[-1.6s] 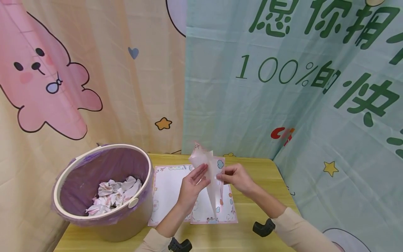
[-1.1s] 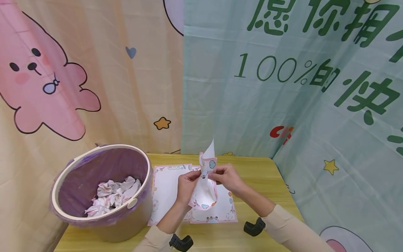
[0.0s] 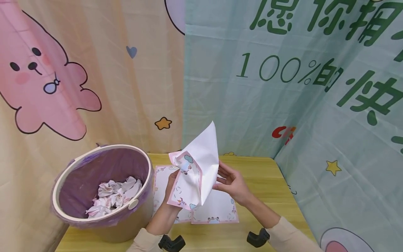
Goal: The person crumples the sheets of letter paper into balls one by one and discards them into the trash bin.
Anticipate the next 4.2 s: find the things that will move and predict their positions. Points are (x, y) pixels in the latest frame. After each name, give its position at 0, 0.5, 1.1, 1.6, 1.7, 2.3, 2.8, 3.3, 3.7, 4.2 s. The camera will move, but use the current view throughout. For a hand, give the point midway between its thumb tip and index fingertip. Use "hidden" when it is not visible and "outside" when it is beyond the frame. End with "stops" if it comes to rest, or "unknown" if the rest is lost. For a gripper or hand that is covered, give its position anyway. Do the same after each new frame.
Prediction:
letter paper with pink border: (196, 169) (198, 166) (200, 172) (202, 176) (202, 176) (205, 171) (219, 155) (216, 159) (213, 160) (211, 164)
left hand: (185, 169) (188, 170) (193, 172) (199, 173) (200, 174) (203, 171) (204, 181) (207, 179) (200, 179) (202, 177)
right hand: (212, 173) (210, 175) (205, 179) (202, 177) (202, 176) (207, 172) (221, 161) (218, 163) (217, 165) (213, 170)

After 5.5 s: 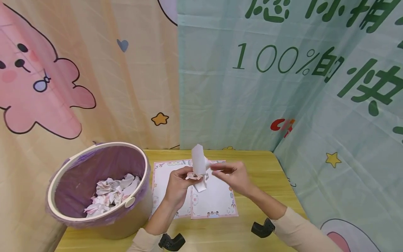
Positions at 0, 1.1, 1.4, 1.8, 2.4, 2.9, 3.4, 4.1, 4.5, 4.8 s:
letter paper with pink border: (199, 171) (196, 173) (194, 170) (192, 167) (197, 166) (196, 163) (200, 157) (205, 170) (205, 175) (203, 173)
left hand: (200, 175) (189, 175) (188, 171) (190, 168) (193, 165) (193, 166) (187, 162) (195, 171) (199, 178) (199, 173)
right hand: (211, 170) (207, 174) (205, 171) (198, 174) (196, 171) (198, 172) (208, 162) (211, 171) (209, 176) (206, 175)

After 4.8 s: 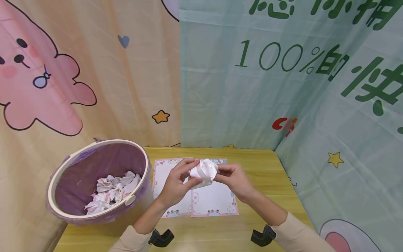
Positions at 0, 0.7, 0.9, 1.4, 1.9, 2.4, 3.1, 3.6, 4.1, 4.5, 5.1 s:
letter paper with pink border: (204, 172) (204, 175) (202, 180) (206, 180) (205, 178) (204, 175) (207, 183) (205, 181) (203, 178) (205, 179) (203, 172)
left hand: (200, 172) (203, 176) (199, 179) (200, 182) (201, 180) (202, 176) (204, 185) (201, 184) (198, 179) (200, 182) (198, 177)

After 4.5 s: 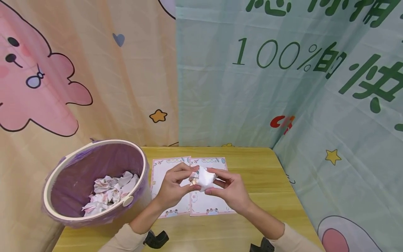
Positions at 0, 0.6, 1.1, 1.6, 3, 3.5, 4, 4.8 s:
letter paper with pink border: (203, 178) (201, 172) (199, 172) (202, 170) (203, 174) (204, 169) (207, 172) (199, 175)
left hand: (198, 182) (196, 177) (196, 170) (196, 170) (200, 176) (202, 169) (201, 172) (200, 174)
right hand: (204, 181) (201, 178) (200, 181) (209, 176) (206, 173) (209, 174) (211, 176) (204, 181)

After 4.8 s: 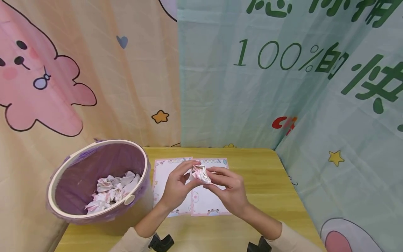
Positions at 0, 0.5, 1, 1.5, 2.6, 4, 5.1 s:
letter paper with pink border: (199, 174) (201, 178) (202, 182) (198, 184) (212, 161) (189, 138) (127, 138)
left hand: (200, 173) (198, 177) (198, 182) (195, 183) (213, 160) (183, 134) (38, 193)
right hand: (204, 180) (204, 181) (204, 185) (200, 184) (218, 161) (193, 136) (132, 134)

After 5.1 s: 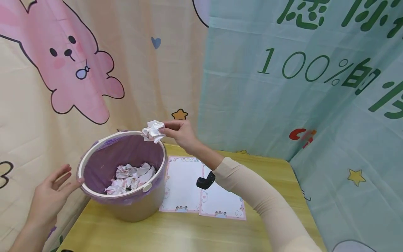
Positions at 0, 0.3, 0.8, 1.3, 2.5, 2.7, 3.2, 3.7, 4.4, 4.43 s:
letter paper with pink border: (153, 132) (137, 139) (150, 170) stops
left hand: (75, 172) (79, 173) (78, 174) (78, 166) (157, 137) (169, 138) (202, 153) (204, 171) (205, 193) (205, 193)
right hand: (158, 128) (139, 135) (132, 146) (147, 143) (206, 135) (214, 136) (230, 149) (236, 163) (238, 180) (238, 180)

